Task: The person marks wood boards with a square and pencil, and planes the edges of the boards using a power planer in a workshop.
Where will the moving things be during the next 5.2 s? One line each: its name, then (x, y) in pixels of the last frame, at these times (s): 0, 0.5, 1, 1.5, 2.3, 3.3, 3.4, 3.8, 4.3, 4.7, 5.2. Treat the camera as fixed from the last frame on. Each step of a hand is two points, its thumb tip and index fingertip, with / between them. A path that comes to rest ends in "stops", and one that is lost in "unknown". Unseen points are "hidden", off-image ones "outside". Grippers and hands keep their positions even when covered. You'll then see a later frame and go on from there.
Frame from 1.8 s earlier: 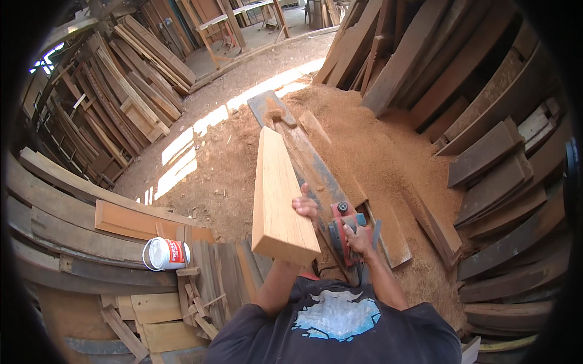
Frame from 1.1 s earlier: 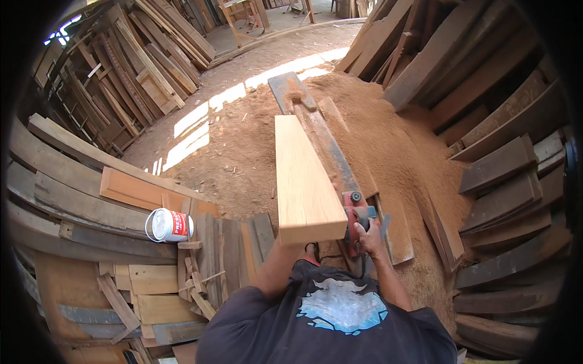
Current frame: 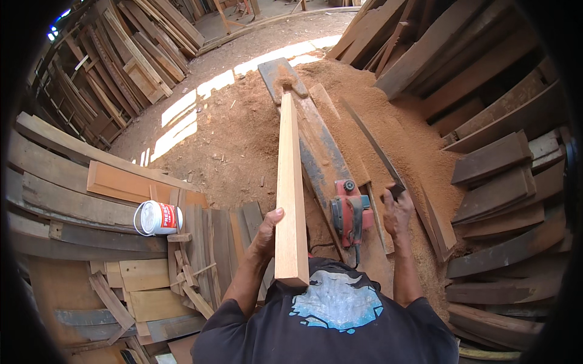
light planed wooden board: (291, 182) (300, 189) (300, 190) (294, 189) (282, 182) (312, 152) (309, 148) stops
red power planer: (351, 212) (351, 212) (351, 212) (351, 212) (351, 212) (363, 225) (357, 228) (332, 215) (313, 136) (331, 201) (334, 210)
metal try square: (378, 150) (267, 177) (267, 156) (317, 127) (390, 260) (394, 253) stops
left hand: (281, 209)/(299, 214) (295, 219)/(310, 220) (297, 222)/(311, 220) (278, 217)/(303, 210) (282, 240)/(278, 220) (322, 199)/(313, 187) (314, 207)/(313, 204) (318, 225)/(320, 223) (327, 226)/(331, 226) (325, 221)/(328, 225) (323, 230)/(326, 227)
right hand: (387, 191)/(388, 187) (312, 180)/(311, 175) (310, 162)/(307, 157) (346, 158)/(347, 153) (369, 274)/(373, 275) (364, 236)/(361, 245) (358, 242)/(355, 249) (334, 225)/(335, 233) (312, 119)/(309, 131) (334, 204)/(334, 215) (336, 220)/(335, 227)

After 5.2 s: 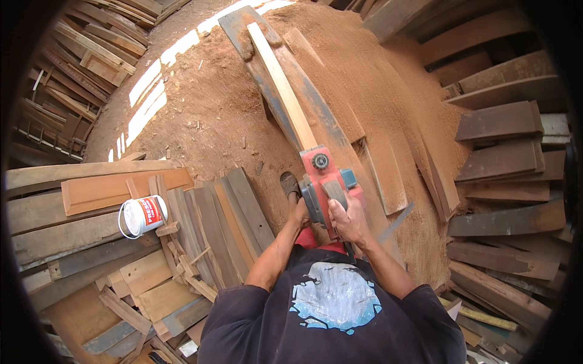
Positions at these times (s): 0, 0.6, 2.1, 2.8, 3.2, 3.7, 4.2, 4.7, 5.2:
light planed wooden board: (288, 100) (288, 100) (288, 100) (288, 100) (288, 100) (288, 100) (288, 100) (282, 121) (298, 130)
red power planer: (329, 191) (273, 77) (342, 217) (292, 109) (263, 51) (246, 16) (382, 133) (434, 277) (400, 315)
left hand: (316, 197)/(319, 193) (323, 233)/(329, 230) (316, 251)/(316, 244) (295, 208)/(294, 206) (287, 182)/(284, 184) (278, 161)/(274, 162) (303, 167)/(288, 161) (307, 171)/(299, 161) (313, 181)/(281, 166)
right hand: (332, 201)/(332, 205) (272, 68)/(277, 87) (348, 236)/(343, 233) (291, 107)/(295, 123) (261, 42)/(269, 63) (246, 6)/(247, 15) (400, 129)/(390, 136) (453, 279)/(444, 278) (420, 325)/(414, 321)

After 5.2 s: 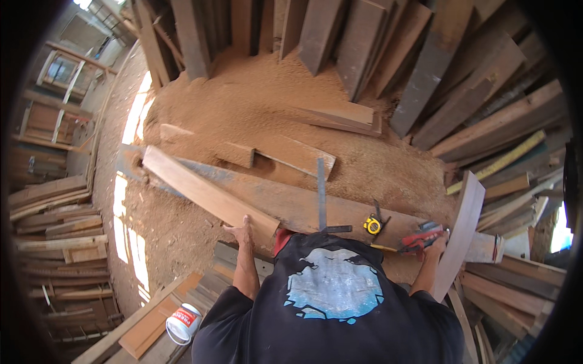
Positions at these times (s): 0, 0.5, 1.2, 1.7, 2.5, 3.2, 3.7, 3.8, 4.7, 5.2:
light planed wooden board: (208, 194) (210, 194) (164, 202) (160, 202) (182, 181) (180, 185) (181, 185) (184, 185) (174, 184) (174, 184)
wooden board with dark end: (205, 144) (205, 144) (205, 144) (205, 144) (205, 144) (205, 144) (208, 146) (205, 143) (223, 158) (220, 144)
red power planer: (423, 238) (417, 234) (416, 232) (391, 239) stops
left hand: (246, 215)/(222, 223) (244, 219)/(252, 218) (171, 206)/(181, 199) (169, 203)/(178, 193) (206, 198)/(205, 200) (185, 181)/(166, 178) (185, 184)/(166, 182) (185, 183)/(167, 182) (198, 150)/(208, 149) (184, 148)/(189, 137)
right hand: (448, 230)/(439, 232) (436, 225)/(427, 233) (463, 202)/(460, 210) (363, 157)/(368, 153) (258, 217)/(257, 199) (264, 163)/(271, 164) (242, 154)/(248, 155) (233, 153)/(239, 151) (219, 187)/(207, 167) (248, 186)/(257, 156)

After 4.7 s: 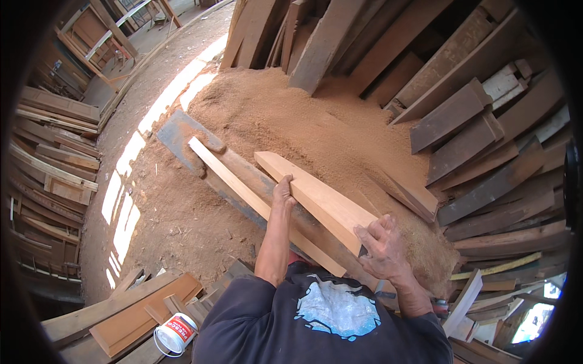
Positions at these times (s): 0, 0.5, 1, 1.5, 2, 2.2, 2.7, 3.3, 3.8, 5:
wooden board with dark end: (319, 198) (315, 180) (308, 165) (315, 179) (357, 187) (350, 172) (345, 152) (335, 176) (334, 167) (325, 195)
left hand: (288, 173)/(293, 174) (298, 175)/(300, 161) (289, 173)/(320, 167) (299, 173)/(308, 164) (353, 247)/(349, 207) (366, 240)/(349, 192) (371, 205)/(362, 177) (301, 183)/(327, 187) (328, 175)/(345, 176) (332, 234)/(334, 232)
right hand: (359, 252)/(360, 230) (371, 254)/(383, 227) (367, 269)/(378, 242) (367, 259)/(374, 238) (369, 211)/(352, 217) (364, 193)/(343, 190) (366, 169)/(344, 165) (351, 196)/(334, 201) (353, 211)/(366, 176) (331, 184)/(324, 188)

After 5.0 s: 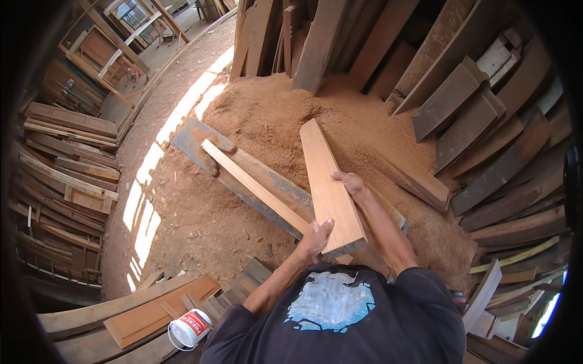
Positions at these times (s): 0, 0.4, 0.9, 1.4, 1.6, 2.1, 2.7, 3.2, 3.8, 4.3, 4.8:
wooden board with dark end: (328, 185) (343, 180) (304, 179) (282, 191) (285, 188) (281, 188) (260, 180) (272, 192) (277, 203) stops
left hand: (333, 219)/(337, 218) (335, 196)/(340, 198) (285, 194)/(322, 165) (265, 182)/(274, 173) (269, 182)/(278, 173) (278, 179)/(258, 185) (263, 161)/(234, 168) (257, 164)/(247, 168) (276, 180)/(268, 183) (272, 182)/(265, 182) (271, 184)/(266, 185)
right hand: (332, 173)/(328, 178) (351, 191)/(350, 183) (363, 228)/(363, 208) (350, 247)/(344, 231) (350, 249)/(345, 234) (341, 251)/(347, 234) (312, 231)/(321, 215) (358, 241)/(360, 229) (339, 262)/(345, 248) stops

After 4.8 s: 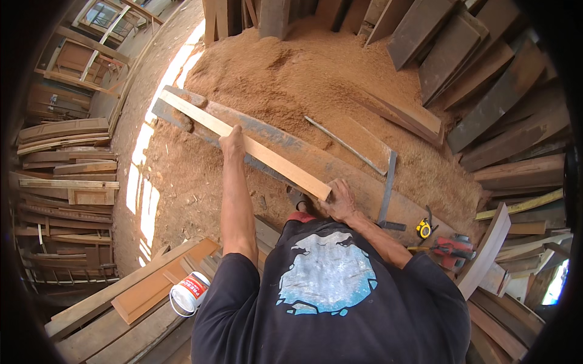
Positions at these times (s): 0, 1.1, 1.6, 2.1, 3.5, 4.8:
light planed wooden board: (223, 141) (223, 141) (238, 153) (255, 166) (264, 144) (281, 125)
wooden board with dark end: (246, 144) (246, 146) (248, 141) (243, 140) (252, 130) (253, 116)
left hand: (239, 126)/(236, 129) (237, 125)/(233, 130) (273, 156)/(264, 162) (308, 187)/(313, 184) (329, 192)/(341, 181) (343, 193)/(353, 175)
right hand: (323, 202)/(328, 187) (324, 206)/(327, 190) (345, 196)/(346, 182) (309, 165)/(311, 152) (280, 164)/(292, 157) (285, 161)/(298, 149)

